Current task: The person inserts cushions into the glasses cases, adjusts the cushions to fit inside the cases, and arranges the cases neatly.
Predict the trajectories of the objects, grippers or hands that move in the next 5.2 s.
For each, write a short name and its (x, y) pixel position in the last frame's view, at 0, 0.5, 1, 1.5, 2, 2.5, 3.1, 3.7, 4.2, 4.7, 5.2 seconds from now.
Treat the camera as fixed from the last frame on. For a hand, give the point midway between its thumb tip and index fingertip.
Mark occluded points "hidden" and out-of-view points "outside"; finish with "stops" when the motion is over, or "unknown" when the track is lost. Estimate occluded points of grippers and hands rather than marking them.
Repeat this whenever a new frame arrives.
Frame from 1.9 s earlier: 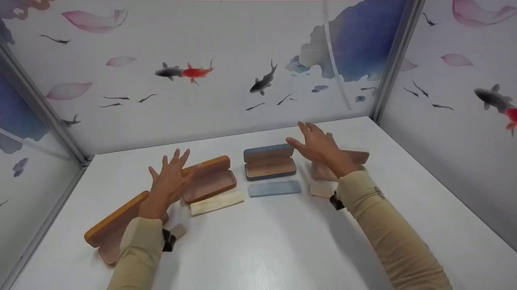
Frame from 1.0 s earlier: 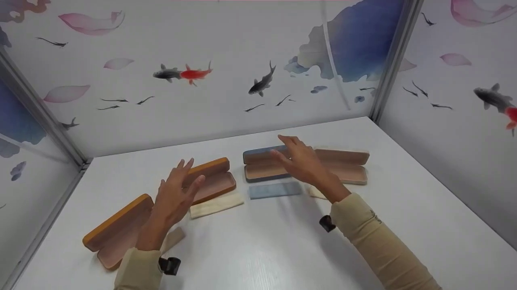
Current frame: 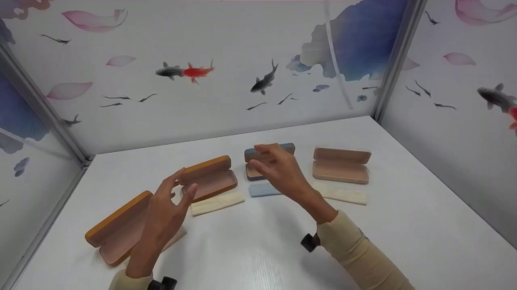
cream cloth cushion: (176, 237) (176, 237) (176, 237) (176, 237) (176, 237) (176, 237) (176, 237) (176, 237) (151, 248) (153, 248) (146, 244)
left hand: (195, 179) (174, 190) (151, 204) (135, 222) (125, 239) (121, 254) (124, 265) (133, 266) (137, 267) (138, 267) (131, 260)
right hand: (256, 157) (240, 164) (224, 176) (208, 189) (194, 202) (186, 209) (191, 214) (186, 219) (186, 225) (186, 228) (181, 223)

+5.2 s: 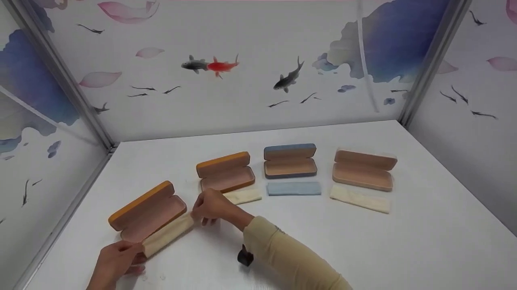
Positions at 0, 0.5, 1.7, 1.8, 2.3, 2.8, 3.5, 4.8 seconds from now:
orange glasses case: (148, 212) (148, 212) (148, 212) (148, 212) (148, 212) (147, 216) (151, 218) (149, 223)
cream cloth cushion: (169, 234) (158, 224) (153, 223) (152, 223) (154, 224) (154, 224) (154, 224) hidden
left hand: (149, 247) (137, 236) (130, 235) (123, 234) (111, 221) (122, 219) unknown
right hand: (199, 215) (186, 205) (180, 201) (181, 198) (173, 183) (172, 188) (174, 199) (181, 198)

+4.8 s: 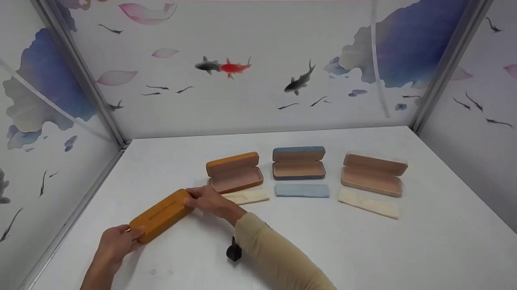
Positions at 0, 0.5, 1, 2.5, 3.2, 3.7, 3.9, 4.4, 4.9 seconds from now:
left hand: (144, 228) (120, 222) (138, 212) (204, 195) (219, 200) (225, 203) (226, 204) (226, 201) (221, 194)
right hand: (190, 195) (193, 193) (204, 186) (255, 179) (267, 185) (269, 190) (269, 191) (269, 189) (266, 180)

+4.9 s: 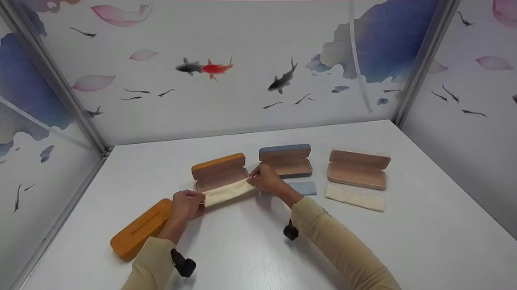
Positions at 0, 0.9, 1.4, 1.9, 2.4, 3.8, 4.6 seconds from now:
cream cloth cushion: (228, 192) (225, 183) (221, 181) (221, 182) stops
left hand: (208, 197) (205, 186) (201, 186) (201, 185) (194, 177) (201, 173) (204, 179)
right hand: (253, 180) (250, 172) (248, 169) (247, 170) (252, 162) (243, 161) (243, 168)

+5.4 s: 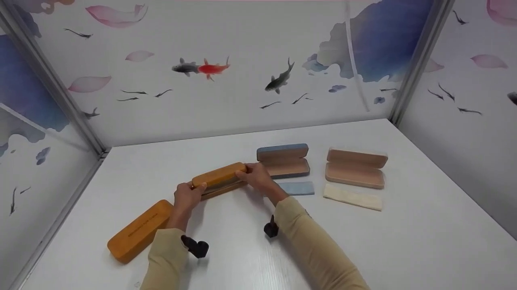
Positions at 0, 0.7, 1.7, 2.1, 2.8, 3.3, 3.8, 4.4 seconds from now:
left hand: (207, 185) (208, 187) (208, 189) (206, 188) (204, 167) (229, 164) (254, 167) (269, 173)
right hand: (242, 170) (243, 173) (245, 171) (246, 171) (259, 164) (281, 159) (304, 159) (311, 165)

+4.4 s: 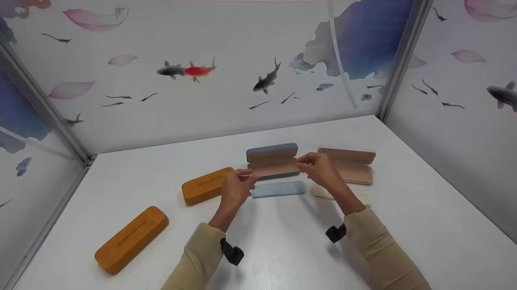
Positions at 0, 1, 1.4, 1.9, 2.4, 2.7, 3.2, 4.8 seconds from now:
light blue cloth cushion: (279, 189) (277, 189) (278, 190) (277, 191) (274, 178) (272, 171) stops
left hand: (259, 175) (258, 188) (258, 189) (260, 188) (257, 176) (255, 169) (254, 166) (249, 153)
right hand: (300, 164) (300, 181) (301, 183) (301, 184) (297, 170) (295, 163) (297, 158) unknown

